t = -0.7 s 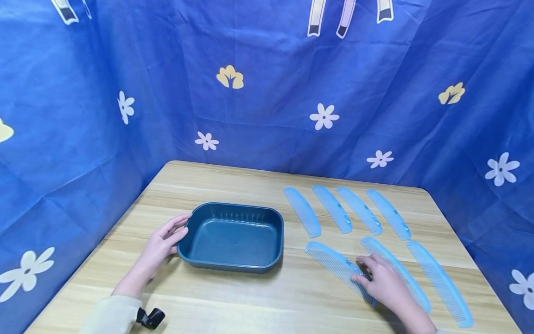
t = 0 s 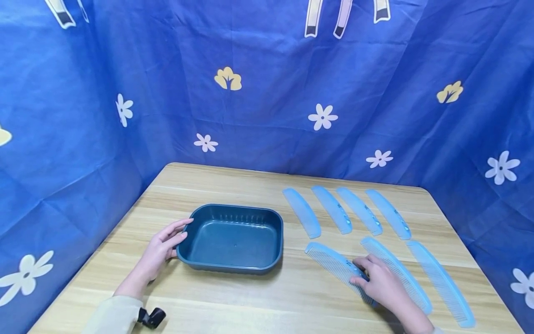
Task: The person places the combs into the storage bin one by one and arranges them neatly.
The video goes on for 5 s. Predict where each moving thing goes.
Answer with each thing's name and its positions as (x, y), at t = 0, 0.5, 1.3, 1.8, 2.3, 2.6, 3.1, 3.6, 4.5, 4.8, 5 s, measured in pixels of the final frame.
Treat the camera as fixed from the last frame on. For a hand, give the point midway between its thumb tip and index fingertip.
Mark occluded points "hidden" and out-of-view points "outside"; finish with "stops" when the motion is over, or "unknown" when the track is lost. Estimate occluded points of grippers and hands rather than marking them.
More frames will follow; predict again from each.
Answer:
translucent blue comb: (342, 269) (343, 270) (342, 272) (343, 273) (344, 272) (343, 264) (335, 248) (324, 239) (294, 228) (286, 224) (276, 220)
right hand: (337, 272) (336, 271) (333, 273) (333, 273) (332, 269) (333, 259) (325, 245) (312, 236) (286, 224) (279, 221) (269, 218)

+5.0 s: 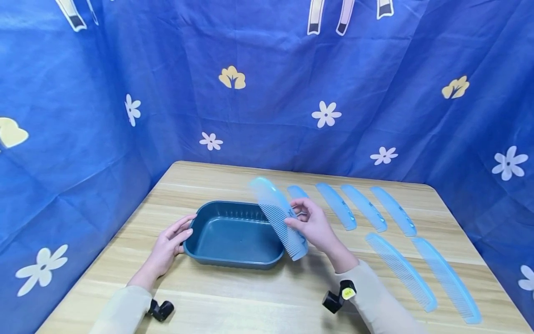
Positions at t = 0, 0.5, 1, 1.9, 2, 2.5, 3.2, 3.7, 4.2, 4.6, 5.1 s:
translucent blue comb: (279, 216) (260, 215) (248, 225) (236, 249) stops
right hand: (273, 214) (253, 212) (239, 222) (231, 240) (231, 239) (231, 237) (251, 215) (267, 207) (282, 203) (287, 202) (294, 199)

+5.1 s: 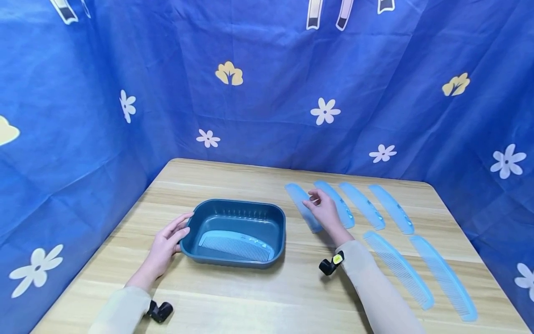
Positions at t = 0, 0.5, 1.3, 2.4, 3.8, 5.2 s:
translucent blue comb: (304, 206) (304, 206) (305, 209) (305, 209) (302, 206) (284, 196)
right hand: (292, 197) (294, 200) (290, 203) (293, 200) (293, 195) (274, 188)

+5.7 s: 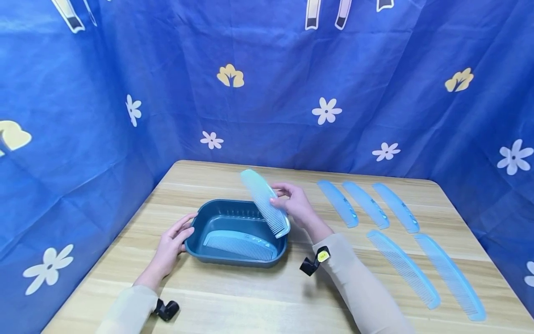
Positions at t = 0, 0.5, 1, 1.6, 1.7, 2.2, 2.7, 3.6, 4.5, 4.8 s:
translucent blue comb: (266, 202) (257, 207) (250, 215) (246, 226) (245, 232) (244, 228) stops
right hand: (256, 194) (246, 198) (237, 207) (235, 218) (236, 218) (234, 229) (238, 221) (255, 208) (284, 204) (295, 203)

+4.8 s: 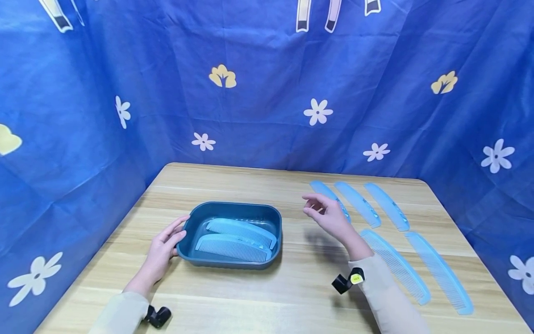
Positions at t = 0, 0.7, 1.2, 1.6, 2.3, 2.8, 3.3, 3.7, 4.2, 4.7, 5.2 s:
translucent blue comb: (398, 264) (398, 264) (398, 264) (398, 264) (398, 264) (398, 264) (394, 264) (395, 264) (395, 266) (393, 258) (383, 250)
right hand: (289, 204) (316, 207) (342, 212) (359, 222) (375, 239) (383, 254) (383, 259) (382, 260) (387, 256) (388, 250) (379, 242)

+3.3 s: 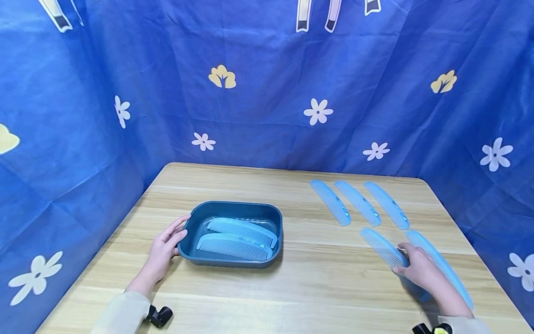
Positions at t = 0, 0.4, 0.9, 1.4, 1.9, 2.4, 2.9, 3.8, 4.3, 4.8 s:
translucent blue comb: (395, 262) (396, 262) (397, 263) (393, 256) (384, 248) (373, 240) (360, 234) (326, 229) (308, 221) (289, 217)
right hand: (384, 258) (383, 259) (388, 254) (389, 249) (379, 240) (367, 234) (355, 228) (321, 221) (302, 214) (284, 209)

